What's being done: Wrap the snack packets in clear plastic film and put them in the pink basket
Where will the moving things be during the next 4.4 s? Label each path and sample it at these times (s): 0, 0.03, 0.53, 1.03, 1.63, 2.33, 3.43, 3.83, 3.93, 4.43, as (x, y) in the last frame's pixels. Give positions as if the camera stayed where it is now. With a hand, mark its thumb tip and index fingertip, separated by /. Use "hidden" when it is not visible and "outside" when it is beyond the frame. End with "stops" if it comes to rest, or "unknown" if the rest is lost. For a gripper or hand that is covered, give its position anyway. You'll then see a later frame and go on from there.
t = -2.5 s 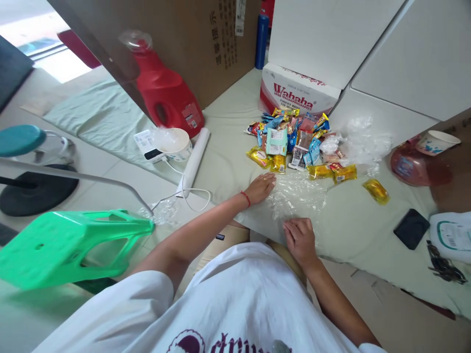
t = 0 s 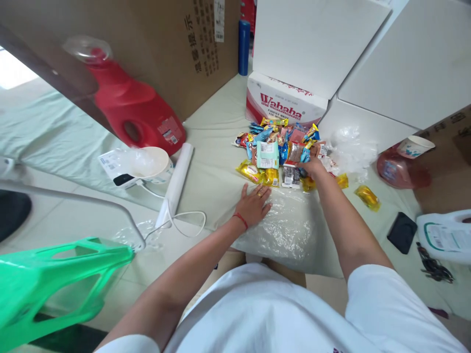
clear plastic film sheet: (281, 224) (281, 224) (281, 224) (281, 224) (281, 224) (281, 224) (278, 223) (276, 222) (275, 220) (273, 216)
light blue snack packet: (305, 155) (305, 155) (313, 166) (311, 154) (317, 168) (280, 221) (283, 219) (283, 217) stops
left hand: (272, 204)/(274, 190) (272, 204)/(274, 190) (271, 205)/(273, 191) (271, 204)/(273, 190) (272, 204)/(273, 190) (270, 202)/(273, 190) (255, 194)/(259, 187) (262, 242)/(263, 227) (259, 220)/(257, 223) (239, 202)/(242, 197)
right hand: (295, 162)/(302, 161) (295, 163)/(303, 162) (304, 167)/(313, 166) (305, 156)/(307, 157) (310, 176)/(315, 168) (280, 226)/(277, 206) (297, 219)/(294, 222) (295, 215)/(294, 219) (296, 214)/(295, 218) (299, 200)/(297, 194)

